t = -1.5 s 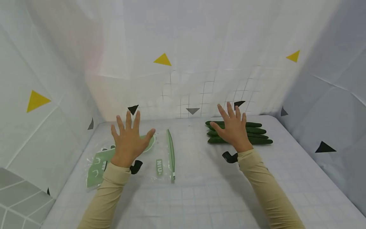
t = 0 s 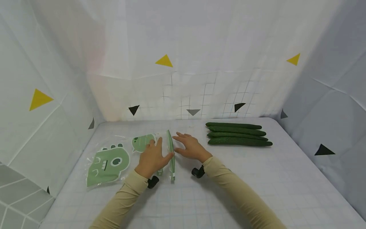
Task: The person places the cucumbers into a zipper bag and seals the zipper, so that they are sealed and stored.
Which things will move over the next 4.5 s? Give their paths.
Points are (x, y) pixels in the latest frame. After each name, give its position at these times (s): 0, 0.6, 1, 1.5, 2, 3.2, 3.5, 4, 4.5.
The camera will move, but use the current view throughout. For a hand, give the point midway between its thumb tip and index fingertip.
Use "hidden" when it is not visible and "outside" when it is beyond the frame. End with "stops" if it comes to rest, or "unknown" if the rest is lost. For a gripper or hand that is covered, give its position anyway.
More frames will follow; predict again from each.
left hand: (171, 146) (172, 147) (169, 148) (165, 152) (161, 148) (157, 147) (159, 148) stops
right hand: (177, 143) (172, 150) (171, 153) (171, 154) (172, 154) stops

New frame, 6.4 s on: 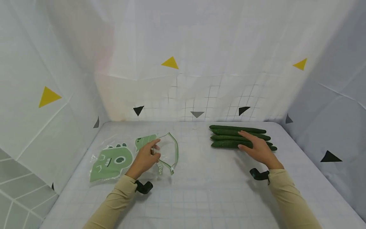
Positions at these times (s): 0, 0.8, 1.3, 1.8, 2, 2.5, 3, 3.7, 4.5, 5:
long dark green cucumber: (244, 144) (244, 144) (244, 145) (244, 145) (244, 145) (244, 148) (243, 149) (234, 145) (222, 142) (210, 140)
right hand: (243, 141) (256, 144) (259, 147) (262, 148) (263, 148) (263, 151) (261, 152) (252, 147) (240, 145) (229, 143)

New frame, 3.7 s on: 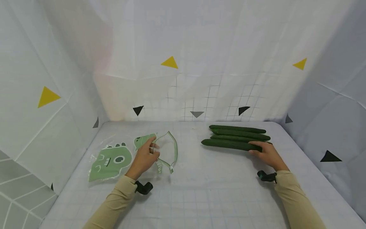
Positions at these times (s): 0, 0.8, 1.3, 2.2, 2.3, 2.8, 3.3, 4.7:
long dark green cucumber: (234, 145) (222, 142) (210, 140) (191, 142) (188, 143) (179, 144) (172, 144) (168, 148)
right hand: (252, 147) (240, 144) (228, 143) (209, 144) (207, 145) (199, 146) (193, 147) (191, 151)

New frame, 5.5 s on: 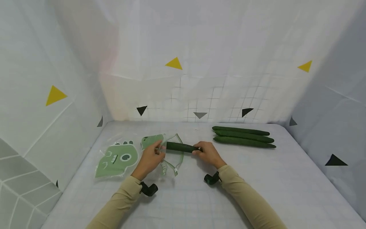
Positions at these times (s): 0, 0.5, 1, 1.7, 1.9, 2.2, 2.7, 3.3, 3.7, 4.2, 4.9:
long dark green cucumber: (173, 146) (166, 144) (162, 143) (156, 143) (154, 143) (153, 142) (150, 143) (150, 141) (149, 138) stops
right hand: (196, 150) (190, 149) (184, 147) (178, 147) (176, 147) (174, 147) (173, 148) (181, 151) (181, 150) (181, 150) (195, 148)

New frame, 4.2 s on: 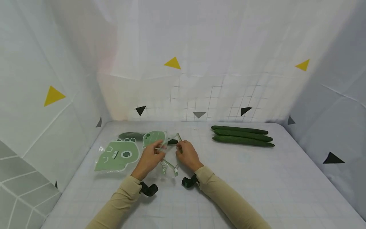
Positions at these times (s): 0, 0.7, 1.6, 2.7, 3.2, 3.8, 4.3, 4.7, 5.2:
right hand: (180, 149) (194, 147) (221, 138) (253, 137) (260, 141) (261, 144) (262, 147) (262, 150) (262, 151)

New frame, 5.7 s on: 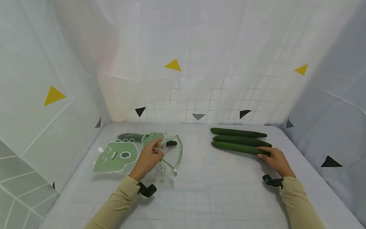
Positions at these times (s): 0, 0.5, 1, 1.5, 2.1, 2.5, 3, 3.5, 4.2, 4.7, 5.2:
long dark green cucumber: (242, 149) (239, 143) (232, 142) (221, 144) (209, 143) (198, 145) (190, 145) (182, 145) (173, 145) (168, 146) (169, 150)
right hand: (261, 151) (258, 148) (251, 145) (241, 145) (229, 144) (218, 145) (209, 146) (202, 146) (193, 147) (189, 148) (191, 152)

